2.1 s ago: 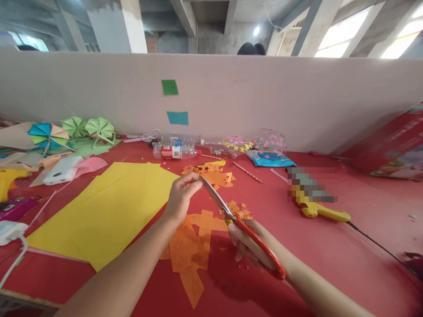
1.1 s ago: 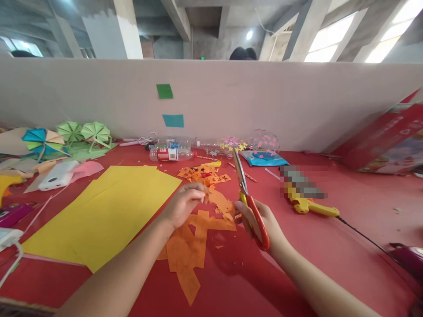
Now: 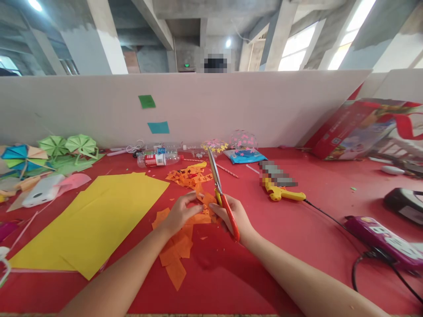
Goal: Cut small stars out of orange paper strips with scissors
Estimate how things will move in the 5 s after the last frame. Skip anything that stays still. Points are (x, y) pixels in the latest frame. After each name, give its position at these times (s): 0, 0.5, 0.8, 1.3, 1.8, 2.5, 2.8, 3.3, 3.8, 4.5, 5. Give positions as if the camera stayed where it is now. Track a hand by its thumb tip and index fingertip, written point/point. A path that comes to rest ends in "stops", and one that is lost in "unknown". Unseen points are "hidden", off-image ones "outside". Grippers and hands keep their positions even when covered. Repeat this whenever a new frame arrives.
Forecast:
red-handled scissors: (222, 196) (222, 197) (221, 196) (212, 209) (213, 208) (212, 211) stops
orange paper strip: (204, 197) (205, 199) (197, 193) (176, 178) (176, 177) (177, 175) (177, 175) (176, 174) (176, 175) (175, 182) (175, 183)
left hand: (205, 204)/(207, 204) (206, 205)/(204, 213) (198, 196)/(195, 204) (179, 184)/(175, 192) (177, 181)/(177, 187) (178, 180)/(179, 185) (179, 181)/(179, 186) (179, 180)/(176, 188) (178, 181)/(175, 190) (178, 181)/(180, 182) (181, 182)/(183, 184)
right hand: (207, 204)/(216, 210) (206, 204)/(215, 212) (207, 200)/(214, 210) (200, 217)/(220, 225) (200, 218)/(218, 225) (201, 213)/(213, 230) (200, 213)/(213, 230) (200, 213)/(216, 229) (199, 214)/(217, 229) (200, 215)/(213, 231) (200, 214)/(211, 232)

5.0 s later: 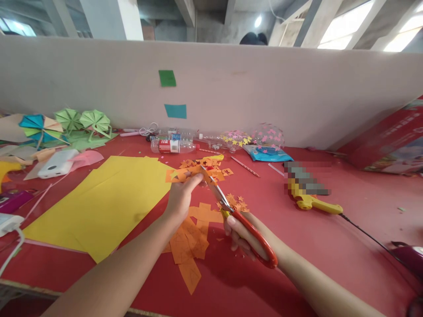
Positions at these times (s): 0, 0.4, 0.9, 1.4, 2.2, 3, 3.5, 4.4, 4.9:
orange paper strip: (190, 173) (190, 173) (188, 168) (189, 159) (195, 159) (202, 162) stops
left hand: (201, 174)/(203, 177) (200, 174)/(202, 177) (198, 172)/(198, 176) (194, 165)/(190, 172) (194, 166)/(192, 171) (200, 170)/(197, 175) stops

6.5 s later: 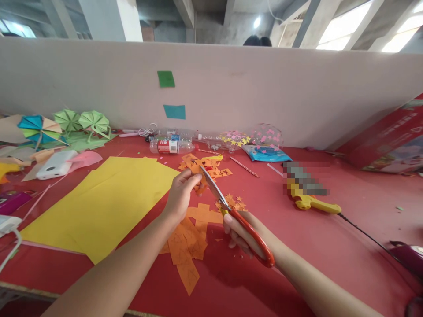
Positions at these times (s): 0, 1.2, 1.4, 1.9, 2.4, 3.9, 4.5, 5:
left hand: (201, 175)/(200, 183) (198, 171)/(196, 178) (197, 170)/(194, 172) (197, 171)/(195, 177) (191, 168)/(194, 174) (195, 171)/(196, 181) (192, 170)/(195, 182) (199, 174)/(201, 186)

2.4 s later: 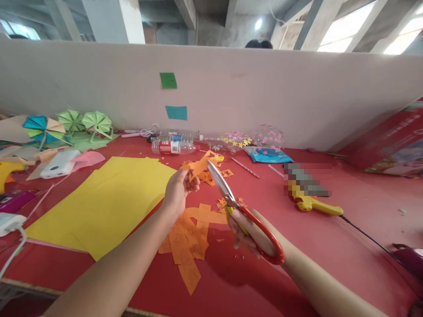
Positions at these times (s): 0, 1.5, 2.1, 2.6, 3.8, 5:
orange paper strip: (200, 165) (193, 165) (191, 165) (197, 170) (201, 170) (197, 166)
left hand: (193, 169)/(196, 175) (197, 171)/(198, 181) (194, 171)/(196, 182) (201, 175)/(203, 186) (204, 176)/(207, 186) (195, 170)/(192, 181)

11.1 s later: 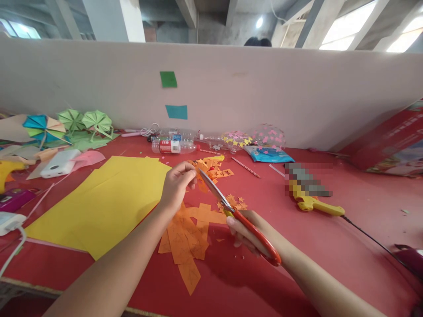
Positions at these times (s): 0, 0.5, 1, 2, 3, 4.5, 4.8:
left hand: (194, 172)/(195, 177) (200, 173)/(201, 179) (197, 172)/(196, 178) (197, 173)/(195, 180) (196, 173)/(194, 181) (201, 175)/(200, 185) (201, 175)/(200, 184)

